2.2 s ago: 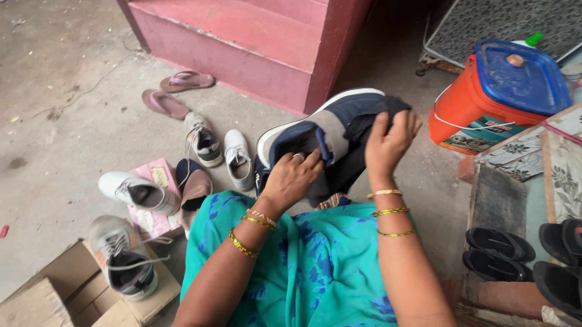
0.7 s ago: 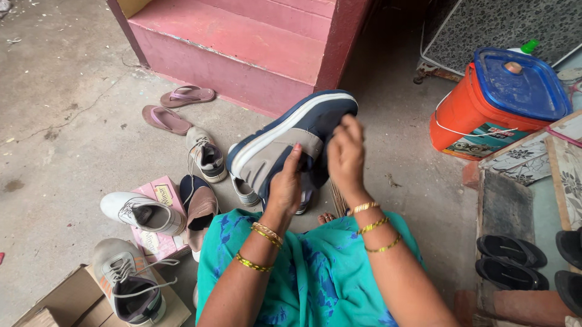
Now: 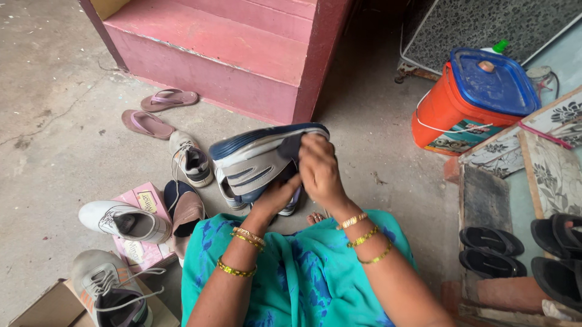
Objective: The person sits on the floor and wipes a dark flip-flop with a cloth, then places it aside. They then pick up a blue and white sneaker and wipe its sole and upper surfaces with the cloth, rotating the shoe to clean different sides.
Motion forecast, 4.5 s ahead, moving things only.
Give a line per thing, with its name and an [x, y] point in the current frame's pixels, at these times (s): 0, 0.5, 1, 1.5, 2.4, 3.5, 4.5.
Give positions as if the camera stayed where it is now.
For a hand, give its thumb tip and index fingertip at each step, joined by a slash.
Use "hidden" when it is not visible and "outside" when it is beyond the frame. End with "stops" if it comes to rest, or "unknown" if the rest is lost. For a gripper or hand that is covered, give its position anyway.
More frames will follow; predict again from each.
navy and grey strap sneaker: [264, 161] [263, 164] [265, 165] [271, 166] [274, 141] [289, 130] [240, 143]
black cloth: [293, 147] [298, 145] [312, 179] [330, 180] [326, 189] [298, 199] [309, 193]
left hand: [303, 174]/[303, 167] [300, 183]/[301, 175] [298, 180]/[299, 184] [313, 197]/[314, 197] [233, 142]/[256, 137] [276, 155]/[290, 147] [219, 148]/[248, 136]
right hand: [308, 158]/[304, 152] [306, 154]/[303, 146] [327, 144]/[324, 132] [298, 173]/[294, 165] [279, 186]/[276, 176] [304, 164]/[316, 157] [313, 168]/[318, 153]

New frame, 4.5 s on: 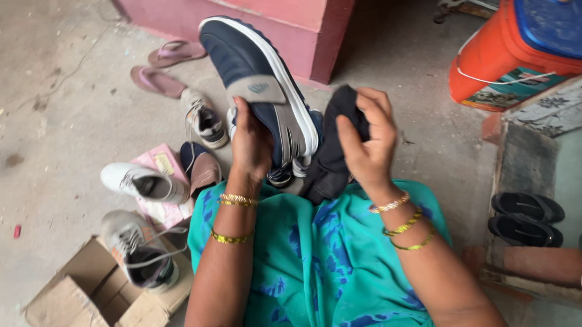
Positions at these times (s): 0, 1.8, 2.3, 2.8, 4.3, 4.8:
navy and grey strap sneaker: [259, 94] outside outside outside hidden hidden
navy and grey strap sneaker: hidden [357, 118] [357, 118] [357, 118] [293, 143] [283, 80]
black cloth: [335, 150] hidden hidden hidden [352, 119] [285, 89]
left hand: [237, 99]/[267, 85] [519, 132]/[535, 114] outside outside [300, 163]/[295, 161] [269, 83]/[272, 106]
right hand: [341, 122]/[347, 104] [308, 173]/[307, 174] unknown

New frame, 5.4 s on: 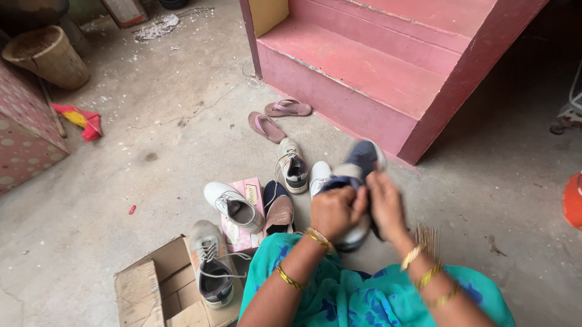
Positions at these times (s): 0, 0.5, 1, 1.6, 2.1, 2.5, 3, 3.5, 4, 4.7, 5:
navy and grey strap sneaker: [353, 182] [369, 190] [366, 184] [384, 186] [379, 191] [374, 191] [397, 200] [388, 189] [374, 174] [382, 187] [383, 194]
black cloth: [371, 204] [381, 215] [404, 214] [398, 225] [391, 236] [367, 243] [431, 218] [428, 214] [366, 211] [403, 233] [415, 219]
left hand: [365, 191]/[351, 205] [367, 200]/[356, 214] [346, 177]/[342, 194] [358, 182]/[348, 200] [358, 183]/[348, 202] [359, 183]/[350, 203] [391, 235]/[370, 237] [370, 191]/[378, 191] [351, 174]/[386, 178] [382, 193]/[397, 194] [385, 195]/[396, 197]
right hand: [373, 174]/[369, 172] [397, 168]/[412, 148] [365, 196]/[369, 175] [400, 200]/[394, 190] [408, 188]/[403, 179] [369, 209]/[364, 198] [463, 168]/[456, 162] [469, 166]/[459, 159] [373, 202]/[375, 179] [406, 201]/[413, 203] [451, 170]/[459, 175]

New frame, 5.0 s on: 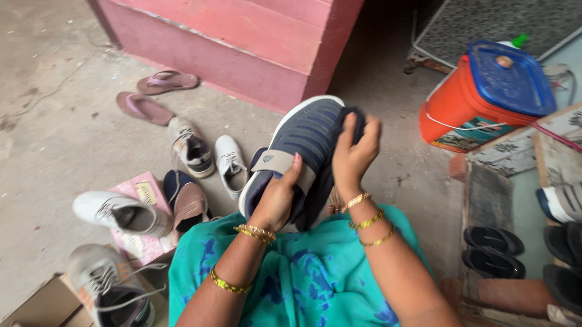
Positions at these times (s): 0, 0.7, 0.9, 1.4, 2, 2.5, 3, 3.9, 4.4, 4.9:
navy and grey strap sneaker: [293, 156] [287, 164] [285, 164] [266, 168] [276, 164] [271, 172] [274, 179] [274, 166] [287, 156] [282, 132]
black cloth: [327, 173] [335, 178] [344, 158] [333, 183] [330, 156] [333, 165] [315, 166] [343, 159] [338, 148] [305, 162]
left hand: [295, 156]/[306, 155] [312, 186]/[312, 179] [316, 189]/[316, 182] [294, 188]/[293, 183] [305, 186]/[305, 174] [289, 186]/[287, 171] [307, 187]/[305, 163] [298, 189]/[302, 174] [296, 171]/[298, 158] [266, 146]/[274, 135]
right hand: [349, 118]/[356, 121] [343, 127]/[351, 123] [353, 122]/[359, 115] [339, 146]/[322, 131] [338, 146]/[338, 127] [347, 134]/[343, 118] [318, 164]/[307, 150] [345, 135]/[338, 120] [355, 121]/[358, 111] [302, 169]/[308, 150]

